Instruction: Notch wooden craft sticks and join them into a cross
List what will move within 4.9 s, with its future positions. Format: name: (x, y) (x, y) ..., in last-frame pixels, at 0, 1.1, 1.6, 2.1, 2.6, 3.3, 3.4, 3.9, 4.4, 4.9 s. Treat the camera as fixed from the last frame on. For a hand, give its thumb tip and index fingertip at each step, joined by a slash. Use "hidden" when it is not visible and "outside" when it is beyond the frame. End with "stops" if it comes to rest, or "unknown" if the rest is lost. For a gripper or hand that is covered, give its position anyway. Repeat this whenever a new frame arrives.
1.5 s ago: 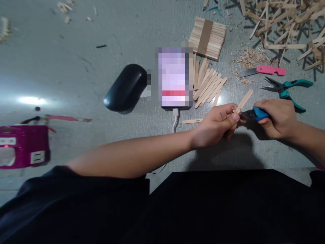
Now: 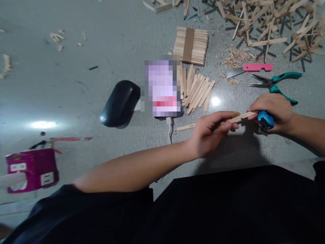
blue utility knife: (265, 121) hidden (278, 93) (282, 117) (278, 122) (275, 123) (275, 123) (274, 123) (273, 129) (272, 127)
wooden craft stick: (241, 117) (232, 127) (232, 126) (230, 114) (233, 114) stops
left hand: (235, 124)/(238, 118) (227, 122)/(227, 124) (238, 159)/(240, 133) (232, 157)/(240, 123) (234, 155)/(244, 119) (235, 155)/(246, 118) (235, 155)/(245, 118) (237, 155)/(246, 117) (237, 154)/(245, 118) (236, 155)/(243, 119)

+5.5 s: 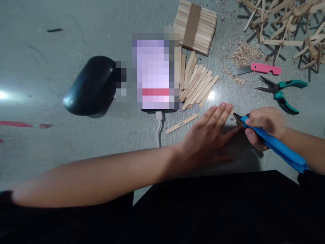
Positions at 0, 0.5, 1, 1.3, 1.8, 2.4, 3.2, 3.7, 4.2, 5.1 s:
blue utility knife: (273, 143) (277, 143) (283, 149) (280, 139) (280, 139) (280, 138) (278, 141) (281, 138) (272, 148) (278, 141)
right hand: (246, 129)/(247, 131) (249, 130)/(246, 129) (257, 139)/(258, 139) (251, 127)/(250, 130) (250, 128)/(247, 128) (250, 127)/(249, 129) (249, 128)/(250, 130) (248, 125)/(254, 130) (246, 133)/(249, 135) (246, 129)/(252, 132)

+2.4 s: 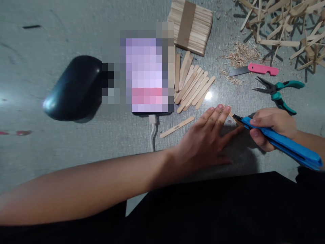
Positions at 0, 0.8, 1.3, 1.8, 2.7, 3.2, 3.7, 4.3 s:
blue utility knife: (279, 141) (277, 144) (280, 141) (272, 151) (277, 144) (273, 148) (284, 140) (281, 141)
right hand: (249, 130)/(248, 131) (247, 131)/(248, 133) (246, 128)/(253, 132) (244, 135)/(247, 138) (245, 131)/(250, 135) (245, 135)/(249, 138) (251, 129)/(253, 131) (247, 131)/(250, 133)

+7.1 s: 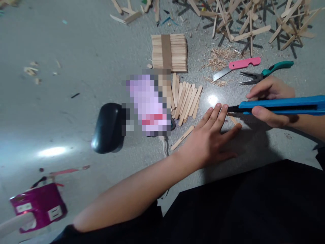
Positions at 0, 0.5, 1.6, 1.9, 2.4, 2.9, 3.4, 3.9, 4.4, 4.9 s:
blue utility knife: (279, 106) (276, 101) (275, 108) (273, 109) (276, 101) (283, 104) (278, 106) (275, 110) (278, 111) (278, 101)
left hand: (233, 153)/(240, 126) (227, 139)/(234, 126) (229, 138)/(232, 128) (230, 139)/(230, 131) (229, 136)/(234, 126) stops
right hand: (248, 112)/(245, 102) (246, 116)/(240, 109) (246, 116)/(243, 117) (242, 115)/(247, 119) (244, 109)/(250, 113) (250, 109)/(251, 114) (246, 113)/(245, 115) (241, 112)/(247, 118) (248, 113)/(251, 116) (242, 114)/(244, 109)

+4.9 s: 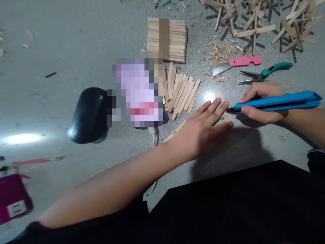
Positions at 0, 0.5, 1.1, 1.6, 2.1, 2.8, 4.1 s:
blue utility knife: (276, 103) (275, 103) (273, 96) (273, 97) (273, 95) (274, 97) (274, 97)
right hand: (239, 113)/(241, 108) (241, 110)/(239, 109) (239, 105)/(238, 105) (240, 110)/(237, 107) (239, 109)/(235, 108) (240, 113)/(233, 109) (239, 106)/(237, 106)

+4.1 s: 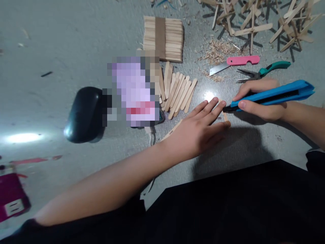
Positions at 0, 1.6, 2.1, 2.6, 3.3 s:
blue utility knife: (271, 97) (270, 132) hidden hidden (254, 114)
wooden craft stick: (225, 114) (227, 115) (223, 111) (218, 107) (217, 107)
left hand: (219, 134)/(228, 125) (216, 134)/(231, 121) (219, 137)/(231, 116) (223, 136)/(229, 106) (224, 136)/(226, 103)
right hand: (235, 106)/(233, 106) (231, 121)/(237, 125) unknown

